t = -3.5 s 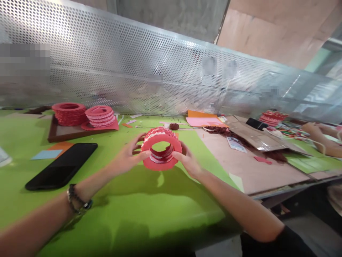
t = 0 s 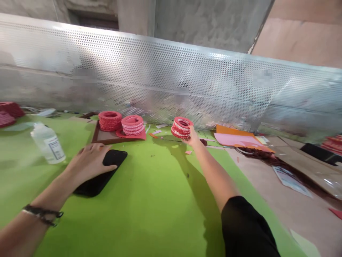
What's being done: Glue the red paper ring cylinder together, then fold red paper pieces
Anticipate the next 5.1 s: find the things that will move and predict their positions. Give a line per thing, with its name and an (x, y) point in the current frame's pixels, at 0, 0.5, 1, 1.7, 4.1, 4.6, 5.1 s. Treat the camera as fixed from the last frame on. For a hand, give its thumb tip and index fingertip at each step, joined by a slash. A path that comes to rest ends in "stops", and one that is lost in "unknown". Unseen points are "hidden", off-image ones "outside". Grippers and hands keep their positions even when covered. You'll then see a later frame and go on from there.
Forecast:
red and white paper ring stack: (182, 128) (188, 127) (202, 152) (198, 162) (191, 164) stops
pink paper ring stack: (133, 126) (133, 126) (133, 126) (133, 126) hidden (129, 121) (127, 121)
red paper ring stack: (110, 121) (110, 121) (110, 121) (131, 130) stops
brown wooden tray: (113, 136) (113, 136) (114, 135) (124, 149) stops
black smartphone: (102, 173) (107, 182) (107, 185) stops
left hand: (117, 162)/(112, 151) (125, 172)/(127, 156) (118, 142)/(118, 142) (134, 140)/(133, 135) unknown
right hand: (187, 126)/(185, 128) (193, 124)/(189, 126) (210, 152)/(209, 153) (209, 159)/(205, 159) (160, 112)/(154, 122) (140, 147)/(145, 139) (124, 146)/(140, 137)

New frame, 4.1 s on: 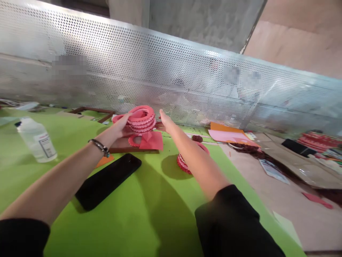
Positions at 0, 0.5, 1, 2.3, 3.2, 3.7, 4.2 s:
pink paper ring stack: hidden (128, 116) (126, 116) (103, 120) (94, 118) (117, 132) (156, 163)
red paper ring stack: (119, 120) (119, 120) (119, 120) (119, 120) (119, 120) (124, 122) (129, 125)
bunch of small pink and red papers: (136, 141) (138, 138) (131, 135) (136, 139) (136, 138) (152, 92) (212, 168)
right hand: (159, 108)/(151, 117) (138, 143)/(142, 135) (122, 142)/(138, 133) (133, 143)/(131, 135) (135, 138)/(134, 135) (151, 94)/(146, 87) (207, 167)/(186, 167)

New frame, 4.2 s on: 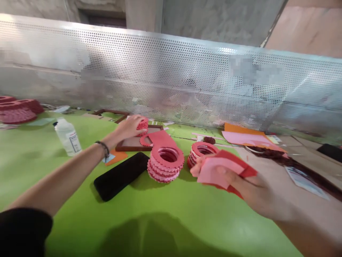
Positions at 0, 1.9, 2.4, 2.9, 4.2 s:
large red paper sheet: (162, 138) hidden (270, 168) (202, 165) hidden
bunch of small pink and red papers: (224, 172) (269, 208) (254, 220) (241, 183) hidden
single pink and red paper ring: (145, 141) (145, 141) (145, 141) hidden (160, 131)
right hand: (218, 170)/(196, 169) (262, 195)/(240, 191) (248, 199)/(241, 218) (233, 173)/(220, 182) unknown

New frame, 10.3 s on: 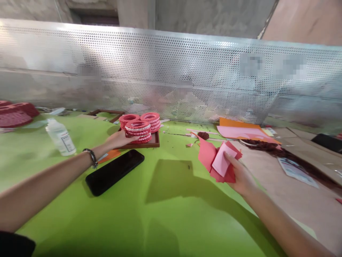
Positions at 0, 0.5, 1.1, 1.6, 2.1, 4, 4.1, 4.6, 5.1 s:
large red paper sheet: (207, 153) (202, 153) (169, 161) (173, 169) (164, 186) (167, 196) (167, 196) (162, 181) (159, 182)
bunch of small pink and red papers: (225, 161) (223, 162) (205, 158) (200, 165) (188, 163) (173, 172) (172, 166) (182, 169) (172, 192)
right hand: (219, 151)/(217, 152) (218, 152)/(216, 153) (202, 150)/(200, 153) (197, 157)/(196, 157) (187, 158)/(188, 154) (172, 183)/(164, 159) (175, 175)/(169, 158) (188, 166)/(187, 164) (178, 182)/(175, 178)

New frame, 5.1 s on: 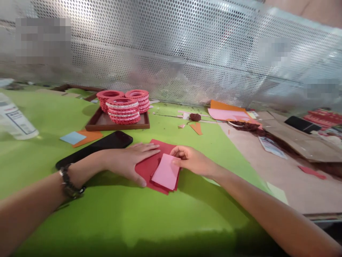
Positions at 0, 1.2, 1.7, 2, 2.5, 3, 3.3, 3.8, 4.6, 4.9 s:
large red paper sheet: (152, 163) (156, 163) (156, 163) (156, 163) (156, 163) (162, 172) (181, 186) (176, 200) (181, 149) (181, 173)
bunch of small pink and red papers: (166, 172) (168, 162) (123, 81) (121, 88) (119, 90) (144, 116) (158, 130) (145, 139) (148, 139) (149, 138)
left hand: (146, 185)/(160, 149) (153, 191)/(149, 179) (152, 191)/(155, 176) (151, 192)/(152, 178) (152, 191)/(152, 177) (149, 210)/(163, 184) (159, 240)/(180, 196) (162, 225)/(177, 213) (171, 134)/(168, 138) (174, 145)/(172, 154)
right hand: (172, 162)/(169, 159) (174, 158)/(169, 151) (133, 84)/(130, 80) (127, 89)/(123, 89) (122, 86)/(120, 89) unknown

